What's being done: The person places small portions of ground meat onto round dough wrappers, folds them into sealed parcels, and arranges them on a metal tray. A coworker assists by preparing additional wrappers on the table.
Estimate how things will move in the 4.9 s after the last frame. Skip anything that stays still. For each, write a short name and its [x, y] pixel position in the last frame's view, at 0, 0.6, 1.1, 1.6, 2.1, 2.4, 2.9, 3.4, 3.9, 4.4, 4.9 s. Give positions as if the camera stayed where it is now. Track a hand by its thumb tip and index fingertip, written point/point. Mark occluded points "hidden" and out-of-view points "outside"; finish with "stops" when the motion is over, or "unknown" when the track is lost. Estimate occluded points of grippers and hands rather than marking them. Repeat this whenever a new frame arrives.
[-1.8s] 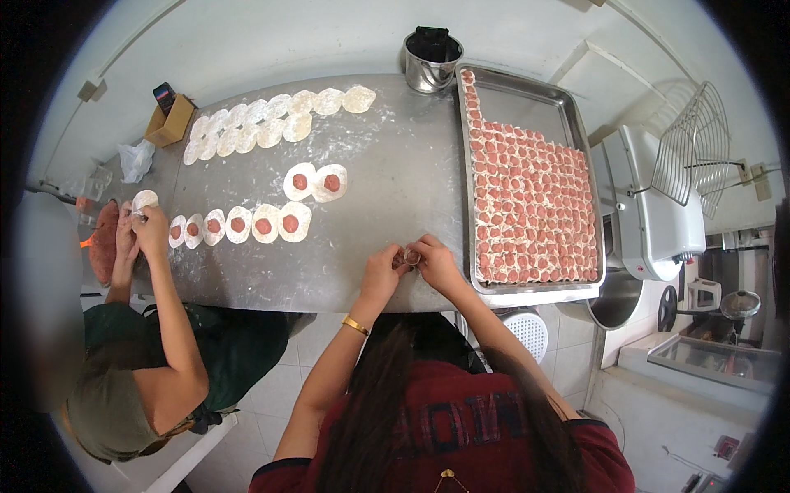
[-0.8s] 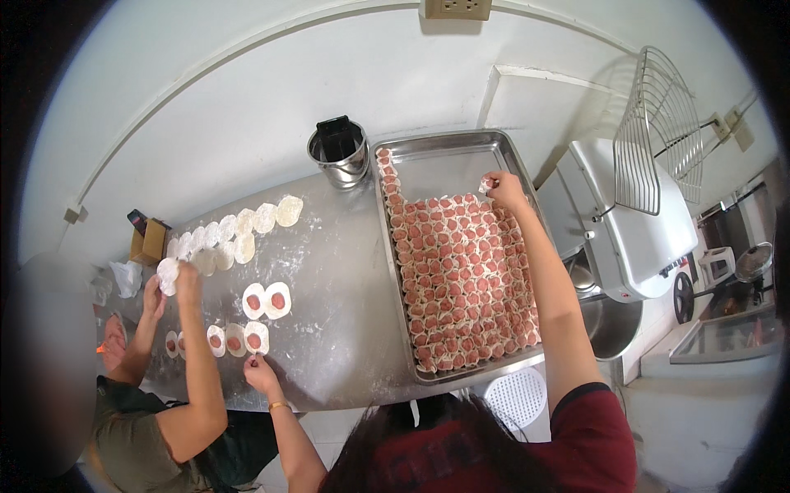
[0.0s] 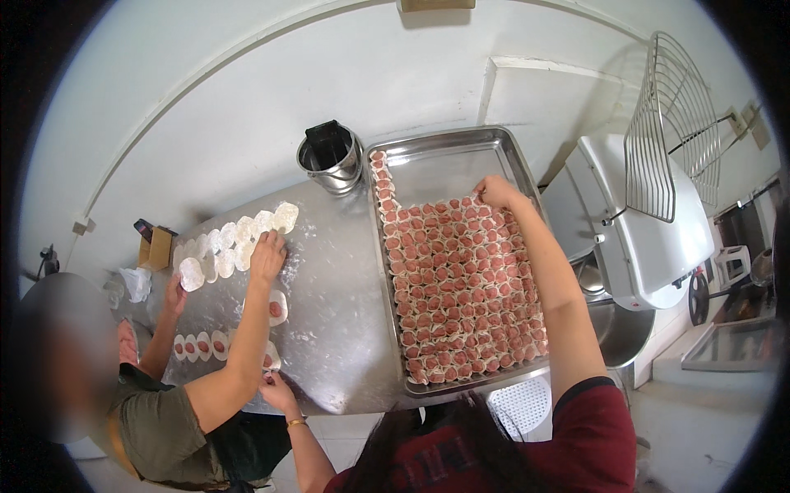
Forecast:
meat-filled dough wrapper: [269, 357] [275, 360] [287, 361] [299, 363] [313, 364] [319, 363] [321, 366] [330, 362] [351, 373] stops
left hand: [273, 372]/[271, 377] [275, 371]/[268, 366] [273, 365]/[263, 361] [280, 374]/[275, 372] [310, 376]/[307, 365] [313, 374]/[309, 359] [314, 372]/[314, 366] [320, 376]/[317, 368] [353, 377]/[344, 370] [361, 380]/[353, 369] [360, 379]/[351, 370]
right hand: [484, 196]/[473, 192] [484, 190]/[474, 178] [345, 347]/[331, 342] [297, 360]/[293, 351] [326, 359]/[324, 348] [330, 355]/[327, 350] [333, 366]/[328, 359] [352, 362]/[349, 352] [367, 371]/[356, 360] [368, 372]/[356, 363] [367, 372]/[358, 366]

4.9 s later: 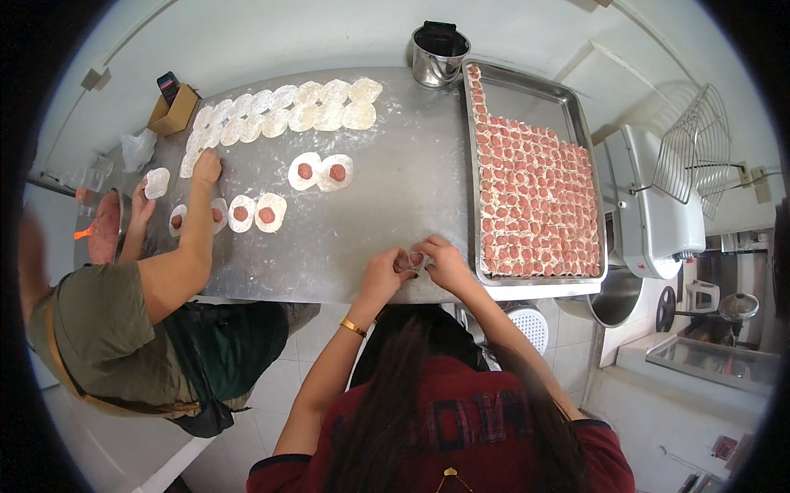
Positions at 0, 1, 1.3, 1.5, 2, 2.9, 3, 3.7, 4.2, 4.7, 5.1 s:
meat-filled dough wrapper: [413, 260] [423, 256] [425, 253] [425, 252] [450, 238] [541, 133] [541, 134] [547, 137] [547, 135] [549, 135] hidden
meat-filled dough wrapper: [336, 173] [336, 173] [336, 173] [336, 173] [336, 173] [375, 214] stops
left hand: [413, 268]/[404, 258] [417, 265]/[415, 250] [419, 260]/[417, 246] [417, 258]/[414, 244] [320, 193]/[311, 192] [355, 245]/[348, 248] [355, 244]/[347, 246] [354, 245]/[347, 245] [356, 245]/[349, 247] [354, 243]/[344, 240] [358, 232]/[352, 233]
right hand: [425, 260]/[418, 252] [431, 261]/[429, 244] [429, 255]/[427, 243] [432, 255]/[425, 239] [458, 246]/[452, 230] [544, 136]/[542, 132] [543, 138]/[541, 133] [551, 141]/[545, 134] [553, 139]/[543, 136] [554, 138]/[548, 134] [421, 199]/[415, 189]

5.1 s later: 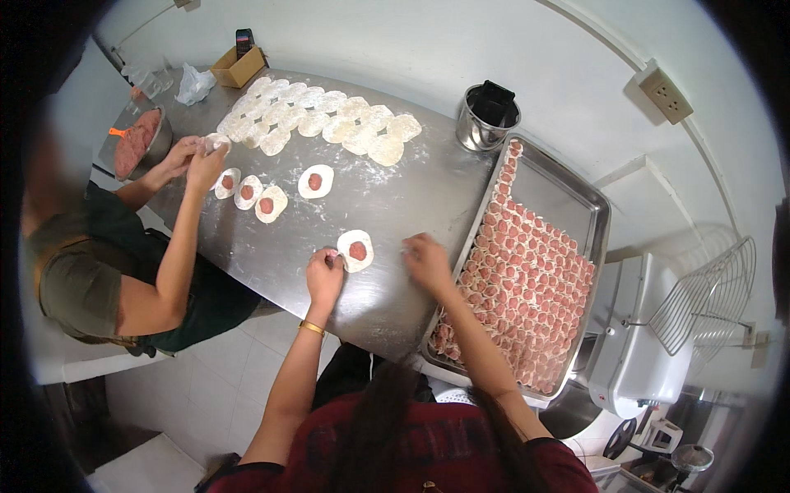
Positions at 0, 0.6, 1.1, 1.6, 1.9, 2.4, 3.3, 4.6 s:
meat-filled dough wrapper: [355, 250] [364, 254] [369, 260] [383, 276] [386, 292] [382, 306] [388, 312] [390, 305]
left hand: [338, 258]/[333, 255] [352, 258]/[355, 250] [363, 263]/[365, 260] [373, 283]/[370, 261] [375, 296]/[373, 288] [379, 312]/[379, 293] [387, 314]/[383, 301] [387, 310]/[391, 296]
right hand: [407, 253]/[406, 241] [386, 257]/[389, 244] [386, 268]/[389, 256] [401, 287]/[400, 278] [392, 304]/[394, 288] [397, 310]/[394, 298] stops

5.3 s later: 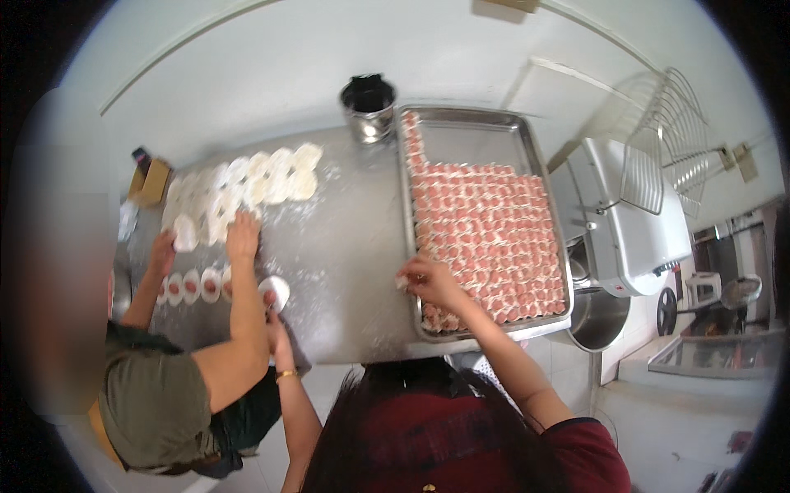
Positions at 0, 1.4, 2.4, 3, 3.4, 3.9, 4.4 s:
meat-filled dough wrapper: [404, 282] [515, 173] [509, 171] hidden hidden hidden hidden
meat-filled dough wrapper: [273, 295] [285, 312] [286, 313] [301, 306] [298, 308] [347, 311] [351, 312]
left hand: [268, 306]/[260, 308] [288, 326]/[284, 330] [278, 326]/[277, 329] [292, 315]/[286, 312] [288, 309]/[286, 309] [336, 314]/[335, 307] [345, 317]/[347, 307]
right hand: [412, 284]/[403, 272] [517, 176]/[508, 170] [510, 175]/[504, 172] [423, 229]/[411, 221] [319, 298]/[316, 288] [363, 302]/[364, 290] [366, 313]/[362, 302]

